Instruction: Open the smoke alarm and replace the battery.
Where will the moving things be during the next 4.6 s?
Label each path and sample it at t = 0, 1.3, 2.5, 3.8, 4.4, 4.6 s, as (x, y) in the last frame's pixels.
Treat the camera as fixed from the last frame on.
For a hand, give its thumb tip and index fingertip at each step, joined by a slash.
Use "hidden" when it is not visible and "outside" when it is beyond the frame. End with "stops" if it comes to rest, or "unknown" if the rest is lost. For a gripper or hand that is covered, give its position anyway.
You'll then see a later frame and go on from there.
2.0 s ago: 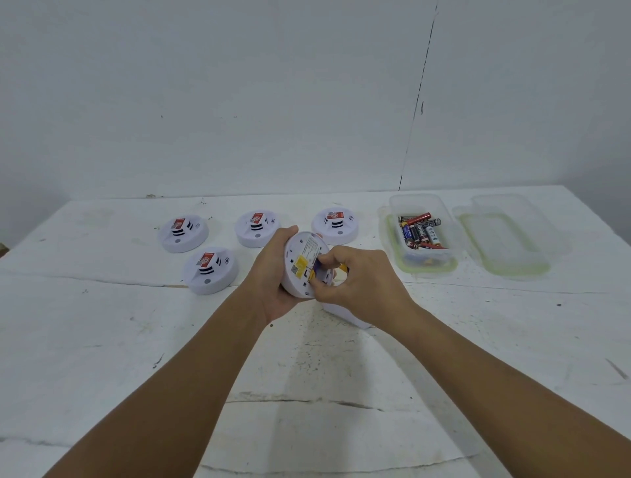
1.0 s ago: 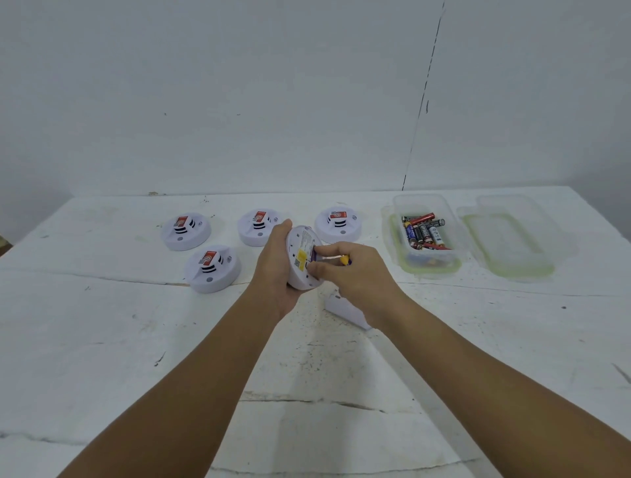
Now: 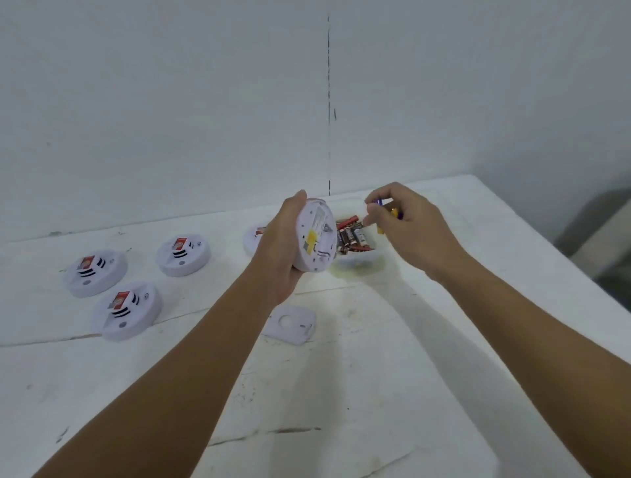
white round smoke alarm: (314, 236) (337, 223) (301, 233) (240, 262) stops
blue and yellow batteries: (386, 210) (420, 244) stops
left hand: (307, 192)/(319, 207) (329, 183)/(346, 194) (295, 194)/(304, 211) (218, 226)/(251, 230) (217, 224)/(251, 227) (220, 222)/(254, 225)
right hand: (373, 202)/(368, 204) (435, 218)/(428, 225) (359, 229)/(360, 231) (261, 261)/(256, 244) (249, 266)/(260, 245) (248, 266)/(266, 246)

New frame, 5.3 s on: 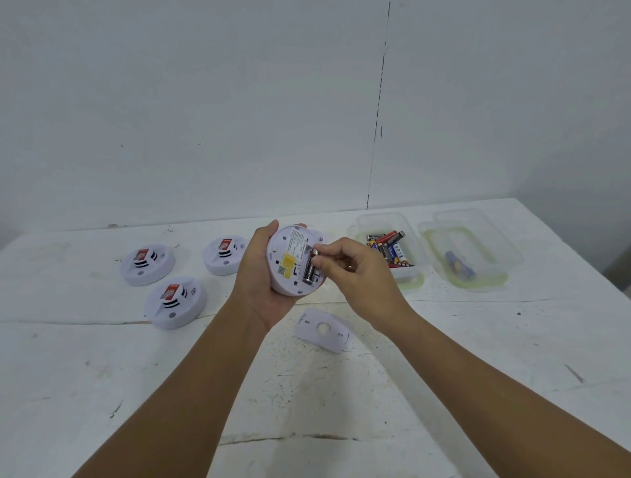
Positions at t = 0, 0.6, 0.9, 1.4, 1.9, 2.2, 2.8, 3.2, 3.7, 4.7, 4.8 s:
white round smoke alarm: (296, 260) (301, 261) (305, 261) (319, 257) (332, 251) (332, 250) (333, 252) (330, 252) (326, 253) (305, 279) (303, 279)
black AA battery: (311, 265) (314, 268) (315, 268) (326, 263) (338, 258) (338, 257) (339, 259) (337, 259) (332, 259) hidden hidden
black AA battery: hidden hidden hidden hidden hidden hidden hidden hidden (381, 242) (327, 285) (322, 284)
left hand: (278, 224)/(306, 230) (288, 224)/(314, 234) (291, 225)/(317, 235) (311, 220)/(330, 233) (327, 216)/(338, 226) (326, 215)/(342, 226) (327, 217)/(342, 228) (324, 216)/(338, 228) (319, 218)/(335, 230) (293, 244)/(324, 249) (289, 243)/(323, 250)
right hand: (318, 259)/(316, 253) (322, 271)/(318, 252) (320, 276)/(319, 249) (353, 253)/(345, 241) (394, 245)/(383, 242) (387, 251)/(379, 245) (381, 256)/(380, 246) (376, 254)/(384, 244) (383, 243)/(383, 238) (326, 292)/(329, 285) (319, 295)/(325, 288)

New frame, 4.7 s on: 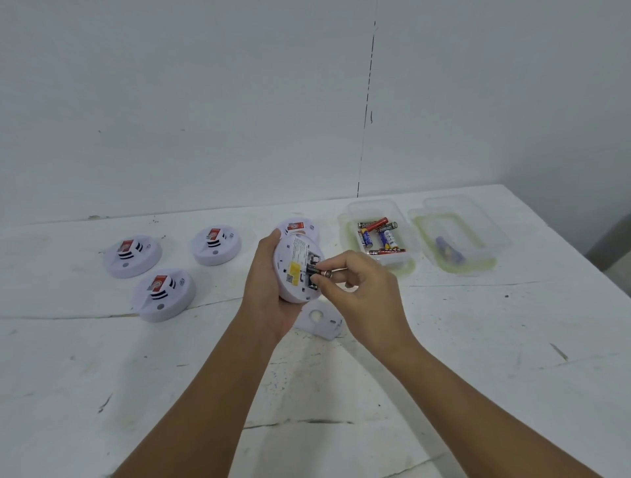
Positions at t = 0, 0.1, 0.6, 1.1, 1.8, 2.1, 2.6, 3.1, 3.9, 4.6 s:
white round smoke alarm: (297, 267) (295, 267) (294, 256) (296, 250) (297, 254) (290, 257) (291, 267) (279, 269) (254, 277) (260, 284)
white plastic mounting plate: (317, 317) (317, 317) (317, 317) (317, 317) (317, 317) (317, 317) (317, 317) (317, 317) (309, 315) (282, 280)
black AA battery: hidden hidden hidden hidden hidden hidden (301, 268) (289, 272) (263, 280) hidden
black AA battery: (319, 272) (315, 271) (311, 266) (312, 261) (311, 262) (303, 264) (307, 270) (295, 275) (270, 282) hidden
left hand: (284, 231)/(316, 236) (280, 230)/(315, 237) (280, 219)/(312, 226) (280, 211)/(311, 219) (282, 219)/(311, 225) (277, 222)/(303, 224) (281, 235)/(305, 232) (264, 236)/(293, 237) (238, 246)/(262, 250) (245, 244)/(286, 255)
right hand: (318, 279)/(322, 271) (312, 282)/(318, 275) (311, 278)/(311, 259) (313, 275)/(313, 254) (313, 274)/(312, 259) (303, 276)/(305, 263) (292, 285)/(319, 260) (293, 271)/(309, 247) (297, 338)/(303, 299) (278, 300)/(272, 264)

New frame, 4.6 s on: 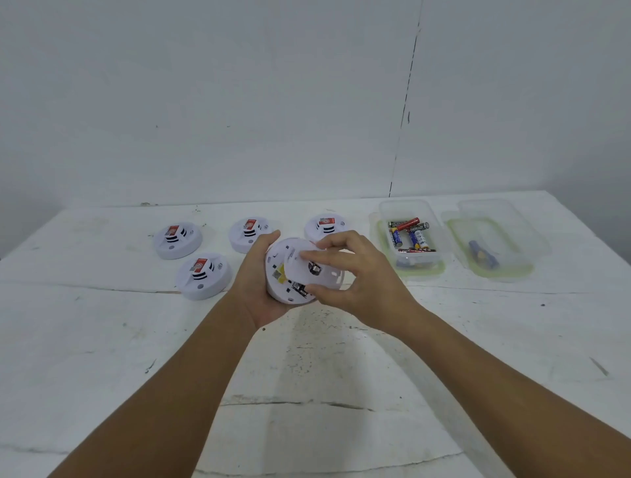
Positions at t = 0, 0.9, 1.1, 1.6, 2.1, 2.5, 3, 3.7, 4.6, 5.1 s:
white round smoke alarm: (292, 271) (294, 270) (292, 269) (294, 270) (298, 264) (318, 273) (319, 276) (321, 278) stops
white plastic mounting plate: (314, 268) (299, 267) (298, 267) (297, 268) hidden hidden hidden hidden hidden hidden
left hand: (280, 233)/(318, 246) (288, 226)/(325, 243) (285, 230)/(319, 246) (283, 235)/(311, 246) (293, 234)/(314, 245) (292, 255)/(297, 247) (297, 267)/(306, 255) (297, 270)/(299, 253) (297, 274)/(298, 254) (297, 277)/(299, 254)
right hand: (309, 287)/(304, 253) (294, 287)/(293, 258) (292, 286)/(292, 256) (290, 285)/(303, 246) (307, 262)/(306, 244) (337, 265)/(334, 247) (338, 274)/(334, 253) (324, 293)/(324, 261) (325, 299)/(326, 259) (326, 300)/(327, 261)

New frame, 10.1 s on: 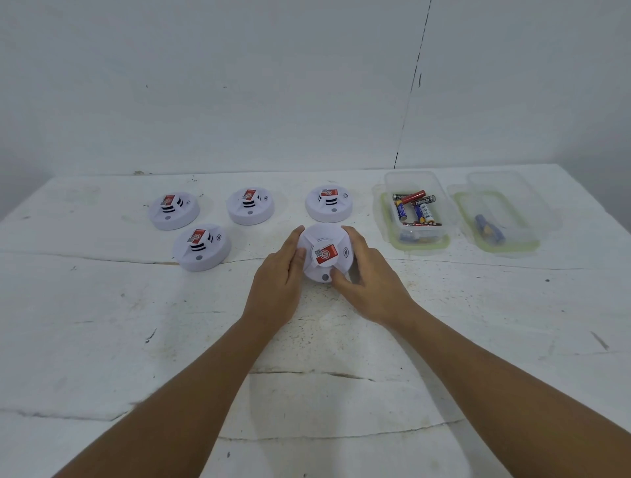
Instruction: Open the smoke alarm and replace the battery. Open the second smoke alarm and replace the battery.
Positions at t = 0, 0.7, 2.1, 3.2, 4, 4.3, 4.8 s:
white round smoke alarm: (325, 253) (325, 252) (324, 252) (284, 238) (293, 234) (293, 234) hidden
white round smoke alarm: (201, 246) (201, 246) (201, 246) (184, 244) (174, 230) (184, 230) (215, 234)
left hand: (299, 249)/(298, 226) (299, 248)/(298, 227) (296, 248)/(298, 228) (249, 230)/(248, 218) (162, 211)/(190, 206) (171, 200)/(209, 201) (200, 200)/(231, 200)
right hand: (330, 269)/(330, 234) (330, 269)/(330, 233) (331, 268)/(336, 229) (288, 240)/(303, 220) (199, 225)/(204, 206) (193, 243)/(205, 204) (217, 254)/(220, 206)

